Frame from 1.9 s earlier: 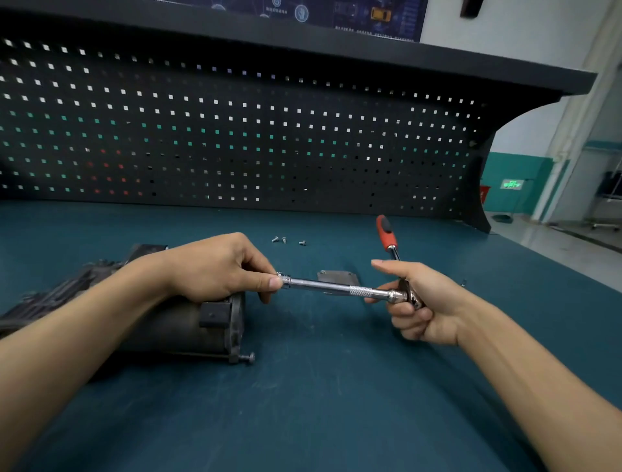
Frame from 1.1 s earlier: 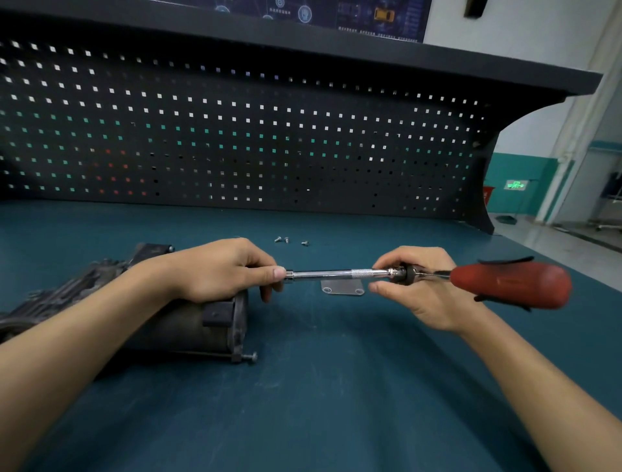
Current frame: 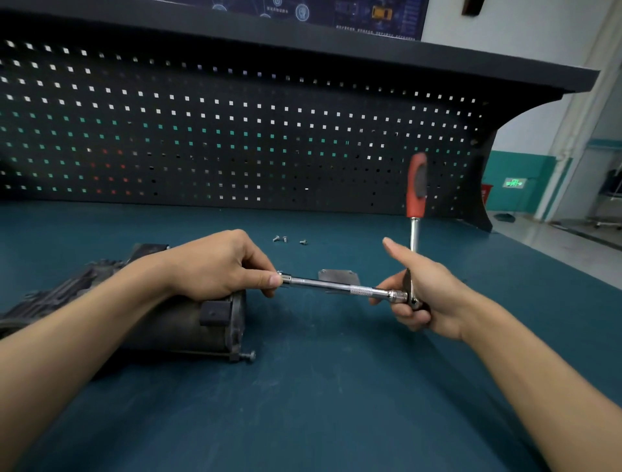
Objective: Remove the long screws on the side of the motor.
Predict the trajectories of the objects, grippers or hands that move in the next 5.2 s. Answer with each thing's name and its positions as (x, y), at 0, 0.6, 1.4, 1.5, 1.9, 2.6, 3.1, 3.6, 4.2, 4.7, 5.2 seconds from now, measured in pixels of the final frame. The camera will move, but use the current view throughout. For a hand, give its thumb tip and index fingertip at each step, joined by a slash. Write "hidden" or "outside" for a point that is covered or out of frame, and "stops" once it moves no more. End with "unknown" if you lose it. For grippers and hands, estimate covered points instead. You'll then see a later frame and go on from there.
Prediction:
red-handled ratchet wrench with extension bar: (408, 295) (406, 273) (392, 284) (399, 286) (403, 293) (404, 277) (396, 287) (402, 296) (404, 276) (407, 272) (405, 293)
right hand: (379, 240)/(370, 308) (364, 286)/(370, 277) (366, 257)/(387, 295) (371, 249)/(378, 289) (371, 255)/(372, 297) (361, 294)/(367, 280) (363, 265)/(375, 295) (372, 255)/(374, 295) (360, 288)/(368, 278) (359, 280)/(372, 279) (373, 253)/(370, 306)

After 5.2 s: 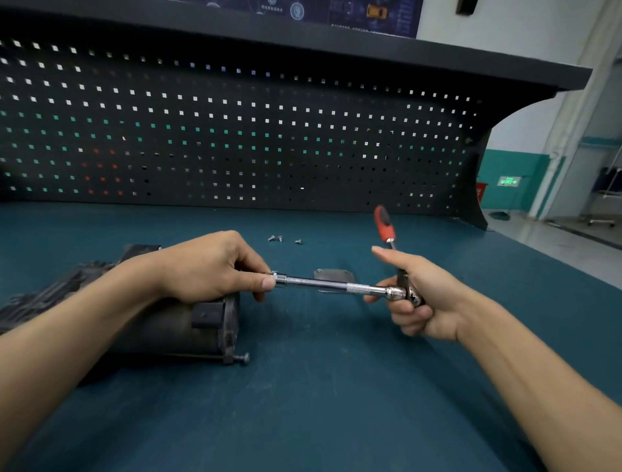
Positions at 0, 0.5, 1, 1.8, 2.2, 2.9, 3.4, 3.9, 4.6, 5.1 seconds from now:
red-handled ratchet wrench with extension bar: (400, 292) (407, 273) (400, 273) (407, 271) (400, 287) (397, 287) (399, 279) (400, 268) (401, 290) (399, 286)
right hand: (368, 252)/(366, 306) (359, 281)/(371, 294) (361, 288)/(367, 277) (359, 274)/(366, 286) (379, 231)/(367, 286) (367, 250)/(370, 284) (358, 297)/(364, 285) (362, 287)/(366, 266) (374, 237)/(367, 290) (369, 250)/(377, 288)

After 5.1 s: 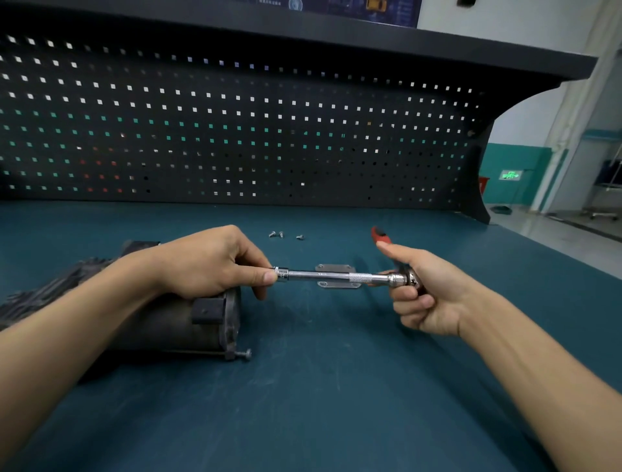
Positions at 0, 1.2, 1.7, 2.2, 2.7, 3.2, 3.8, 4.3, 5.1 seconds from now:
red-handled ratchet wrench with extension bar: (402, 279) (404, 288) (396, 288) (417, 267) (403, 278) (433, 291) (418, 296) (401, 275) (399, 276)
left hand: (285, 276)/(275, 290) (286, 276)/(277, 291) (290, 277)/(277, 290) (284, 272)/(276, 295) (288, 274)/(274, 290) (272, 267)/(268, 263) (251, 267)/(253, 278) (269, 281)/(271, 274) (268, 289)/(271, 281)
right hand: (372, 244)/(379, 282) (378, 232)/(368, 282) (368, 249)/(377, 282) (364, 252)/(379, 272) (397, 217)/(382, 263) (427, 261)/(420, 274) (406, 280)/(421, 286) (391, 253)/(403, 262) (389, 255)/(402, 264)

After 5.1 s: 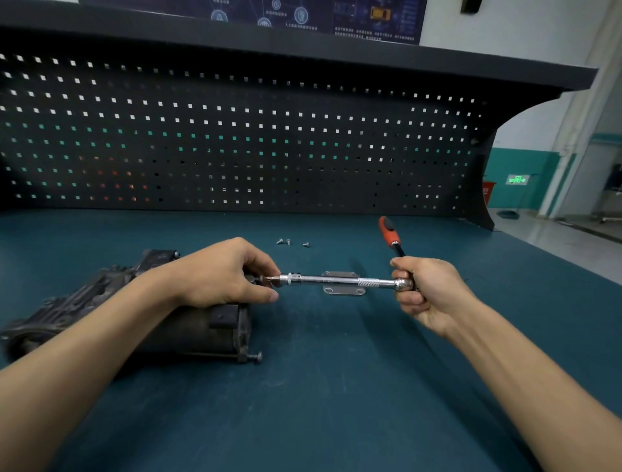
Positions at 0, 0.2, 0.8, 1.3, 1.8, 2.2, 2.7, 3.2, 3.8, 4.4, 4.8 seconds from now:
red-handled ratchet wrench with extension bar: (402, 283) (403, 283) (402, 284) (405, 289) (402, 291) (413, 272) (405, 286) (403, 285) (412, 273) (407, 285) (407, 283)
left hand: (277, 296)/(280, 288) (284, 295)/(282, 289) (294, 285)/(283, 298) (290, 279)/(283, 298) (290, 277)/(284, 293) (293, 275)/(282, 296) (292, 281)/(282, 297) (293, 284)/(286, 292) (293, 281)/(287, 294) (293, 282)/(291, 296) (292, 281)/(295, 292)
right hand: (392, 263)/(405, 272) (391, 263)/(403, 271) (380, 252)/(413, 267) (384, 252)/(382, 279) (372, 262)/(401, 276) (368, 278)/(405, 292) (391, 232)/(400, 276) (375, 256)/(398, 271) (375, 287)/(392, 291) (378, 257)/(388, 276) (387, 257)/(384, 277)

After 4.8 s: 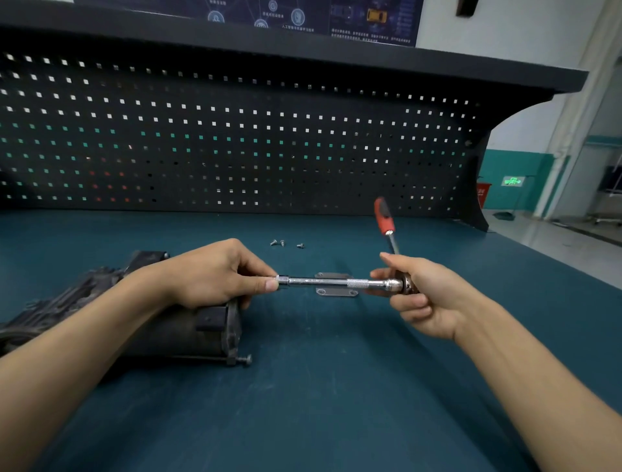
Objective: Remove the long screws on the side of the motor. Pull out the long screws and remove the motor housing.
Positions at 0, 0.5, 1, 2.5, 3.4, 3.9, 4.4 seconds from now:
red-handled ratchet wrench with extension bar: (398, 284) (399, 285) (406, 275) (414, 269) (402, 290) (396, 280) (427, 298)
left hand: (281, 282)/(285, 294) (282, 292)/(280, 293) (283, 282)/(277, 297) (281, 282)/(274, 297) (282, 284)/(259, 301) (282, 282)/(271, 299) (279, 270)/(274, 276)
right hand: (379, 258)/(376, 278) (372, 257)/(378, 266) (361, 273)/(362, 281) (363, 272)/(367, 282) (374, 265)/(373, 274) (367, 285)/(365, 278) (415, 245)/(429, 274)

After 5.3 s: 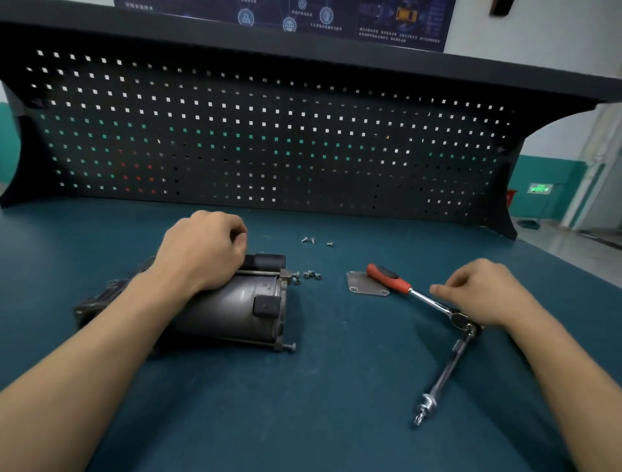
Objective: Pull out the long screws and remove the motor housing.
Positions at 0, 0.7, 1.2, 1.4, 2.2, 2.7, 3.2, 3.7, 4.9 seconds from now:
long steel screw: (236, 340) (236, 340) (236, 340) (236, 340) (336, 341) (376, 369) (357, 327) (328, 309) (328, 309)
long steel screw: (251, 272) (247, 273) (271, 274) (270, 273) (270, 273) (270, 273) (270, 273) (270, 273) (354, 287)
left hand: (239, 232)/(244, 240) (209, 200)/(224, 235) (216, 201)/(225, 238) (222, 205)/(227, 239) (231, 219)/(226, 247) (232, 224)/(224, 249) (235, 227)/(226, 248) (235, 228)/(227, 246) (256, 258)/(257, 248)
right hand: (426, 287)/(445, 303) (296, 273)/(290, 274) (312, 278)/(315, 270) (294, 342)/(304, 282) (381, 348)/(368, 337) (368, 352)/(371, 337) (342, 305)/(358, 305) (293, 273)/(295, 271) (397, 291)/(401, 294)

